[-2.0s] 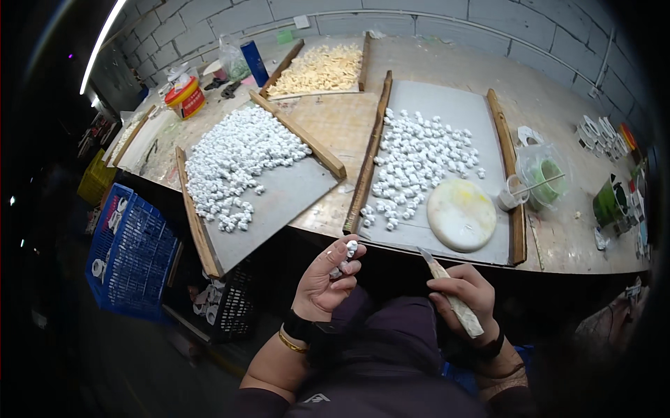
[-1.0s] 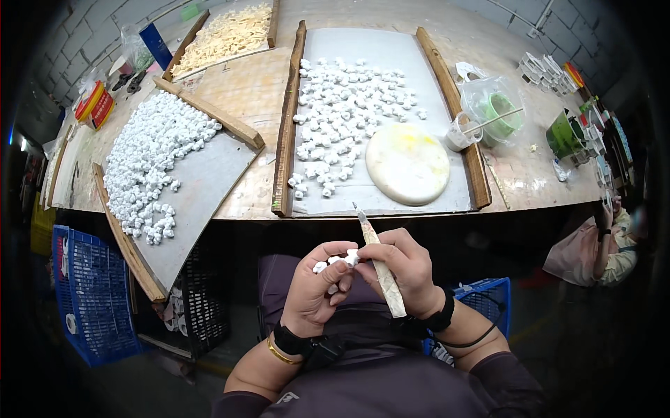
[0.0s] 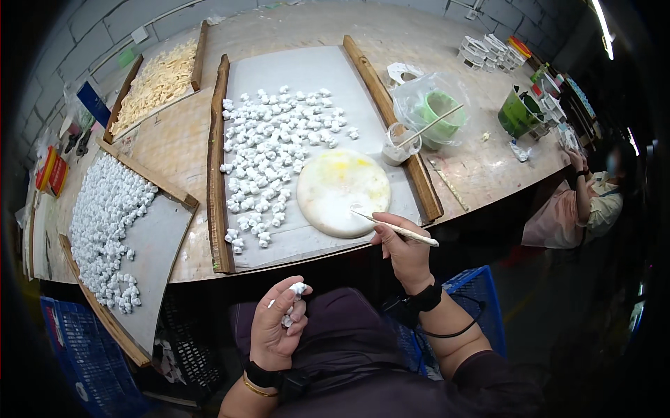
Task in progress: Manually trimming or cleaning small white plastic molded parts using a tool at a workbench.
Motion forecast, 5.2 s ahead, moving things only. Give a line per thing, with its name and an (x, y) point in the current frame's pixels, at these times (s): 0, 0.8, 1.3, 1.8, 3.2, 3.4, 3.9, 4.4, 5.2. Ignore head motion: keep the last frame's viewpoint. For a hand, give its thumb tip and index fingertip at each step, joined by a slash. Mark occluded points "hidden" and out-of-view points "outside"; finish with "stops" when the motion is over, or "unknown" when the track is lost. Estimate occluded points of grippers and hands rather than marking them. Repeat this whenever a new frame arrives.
trimming knife with taped handle: (397, 229) (389, 245) (366, 286) (364, 289) (363, 284) (364, 285) (360, 292) (355, 305) (357, 312)
handful of small white plastic parts: (286, 317) (290, 308) (279, 297) (280, 297) (280, 299) (280, 299) (280, 299) (275, 302) (272, 304)
left hand: (289, 292)/(297, 278) (296, 282)/(301, 274) (296, 287)/(297, 279) (297, 286)/(297, 281) (299, 288)/(297, 282) (297, 288)/(297, 282) (304, 293)/(297, 285) (292, 292)/(292, 287) (288, 292)/(289, 287)
right hand: (376, 227)/(375, 215) (386, 244)/(370, 238) (356, 299)/(345, 282) (352, 300)/(343, 285) (355, 298)/(344, 283) (357, 297)/(346, 284) (339, 298)/(336, 286) (337, 322)/(332, 300) (340, 326)/(335, 308)

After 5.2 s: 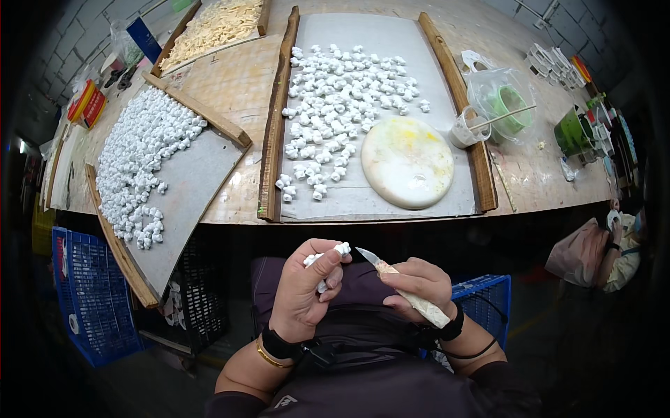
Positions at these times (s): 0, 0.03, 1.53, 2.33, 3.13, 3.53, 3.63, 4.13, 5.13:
trimming knife with taped handle: (402, 287) (403, 287) (395, 60) (403, 51) (354, 265) (357, 258) (358, 257) (357, 265) (449, 212)
handful of small white plastic parts: (315, 262) (315, 262) (311, 270) (293, 269) (313, 291) (308, 271) (306, 271) (304, 273) (314, 279)
left hand: (335, 252)/(337, 248) (336, 253)/(337, 248) (312, 256)/(323, 241) (295, 259)/(304, 243) (322, 264)/(340, 247) (324, 262)/(333, 250) (324, 262)/(328, 249) (327, 268)/(325, 247) (327, 260)/(332, 246)
right hand: (380, 299)/(382, 278) (381, 297)/(383, 279) (378, 66)/(375, 57) (402, 53)/(400, 51) (341, 274)/(336, 258) (344, 267)/(341, 252) (344, 264)/(342, 249) (343, 269)/(342, 252) (435, 203)/(426, 195)

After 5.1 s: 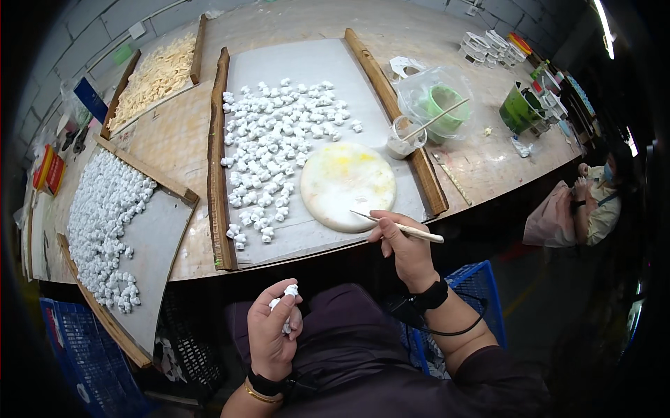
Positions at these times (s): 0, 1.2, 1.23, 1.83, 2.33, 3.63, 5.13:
trimming knife with taped handle: (399, 227) (359, 298) (359, 298) (358, 303) (357, 303) (315, 291) (310, 297)
left hand: (289, 297)/(292, 283) (283, 297)/(296, 286) (283, 297)/(296, 286) (290, 299)/(293, 285) (287, 299)/(294, 286) (286, 299)/(287, 284) (264, 298)/(273, 277)
right hand: (382, 221)/(372, 215) (342, 311)/(329, 291) (343, 311)/(330, 291) (341, 313)/(329, 298) (341, 314)/(329, 298) (305, 291)/(297, 281) (299, 301)/(282, 291)

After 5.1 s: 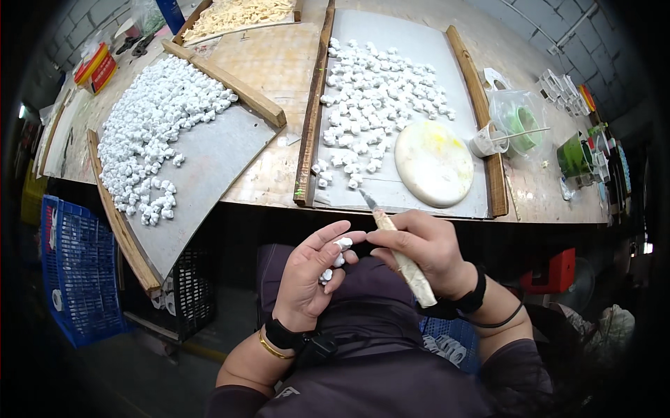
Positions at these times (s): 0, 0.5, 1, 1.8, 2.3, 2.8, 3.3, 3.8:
trimming knife with taped handle: (398, 250) (382, 253) (413, 259) (414, 266) (455, 245) (464, 219) (474, 231) (427, 276)
handful of small white plastic parts: (330, 271) (335, 278) (330, 274) (338, 281) (337, 274) (340, 272) (345, 274) (347, 278)
small white molded part: (343, 243) (356, 246) (341, 240) (355, 245) (351, 243) (354, 243) (361, 244) (365, 245)
left hand: (335, 243)/(346, 225) (348, 252)/(351, 235) (326, 239)/(346, 230) (347, 247)/(356, 231) (340, 245)/(353, 231) (345, 244)/(355, 232) (349, 245)/(362, 233) (353, 246)/(368, 234)
right hand: (381, 253)/(375, 237) (367, 255)/(368, 240) (383, 258)/(395, 228) (388, 269)/(397, 243) (429, 238)/(445, 213) (450, 208)/(457, 197) (457, 221)/(448, 209) (403, 287)/(407, 259)

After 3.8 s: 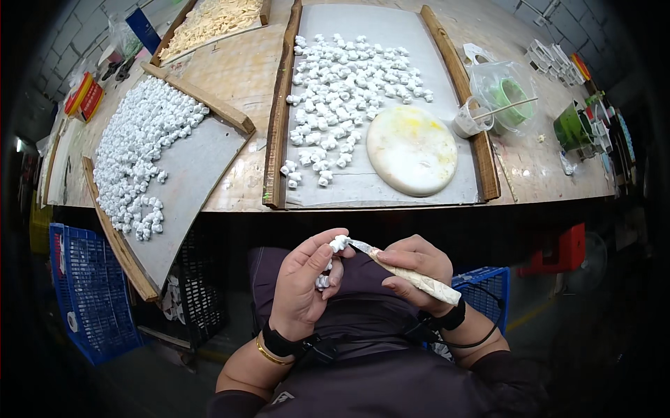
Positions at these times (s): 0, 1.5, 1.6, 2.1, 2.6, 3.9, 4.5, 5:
trimming knife with taped handle: (405, 273) (398, 276) (400, 274) (382, 268) (374, 262) (417, 101) (380, 273) (383, 272)
handful of small white plastic parts: (323, 278) (323, 279) (323, 279) (323, 262) (319, 263) (300, 278) (297, 278) (306, 279)
small white molded part: hidden hidden hidden hidden hidden (302, 249) (301, 244) (316, 246)
left hand: (326, 245)/(343, 231) (331, 250)/(341, 232) (332, 251)/(341, 231) (349, 260)/(343, 239) (348, 258)/(336, 241) (295, 247)/(311, 237) (285, 243)/(308, 227) (312, 252)/(320, 229)
right hand: (380, 285)/(381, 256) (377, 277)/(377, 261) (379, 274)/(379, 260) (365, 265)/(361, 254) (357, 258)/(355, 247) (392, 96)/(394, 81) (353, 286)/(352, 257) unknown

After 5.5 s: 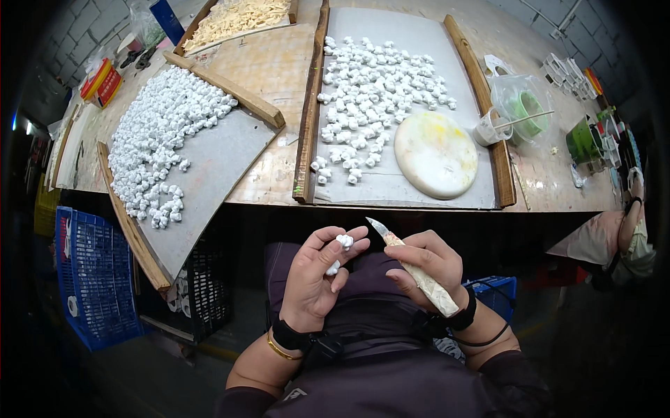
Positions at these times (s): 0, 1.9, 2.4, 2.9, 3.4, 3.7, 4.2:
trimming knife with taped handle: (412, 268) (407, 278) (403, 275) (392, 264) (393, 234) (458, 141) (441, 64)
handful of small white plastic parts: (333, 269) (324, 253) (324, 252) (330, 255) (326, 249) (326, 249) (318, 240)
small white molded part: (344, 241) (349, 244) (350, 245) (355, 247) (367, 223) (436, 127) hidden
left hand: (337, 243)/(343, 231) (337, 247)/(344, 235) (338, 248)/(344, 235) (349, 253)/(348, 238) (338, 246)/(339, 234) (329, 254)/(332, 229) (319, 243)/(324, 226)
right hand: (386, 274)/(390, 250) (381, 287)/(383, 263) (379, 284)/(381, 261) (377, 264)/(368, 249) (382, 228)/(380, 216) (440, 132)/(443, 123) (448, 63)/(446, 62)

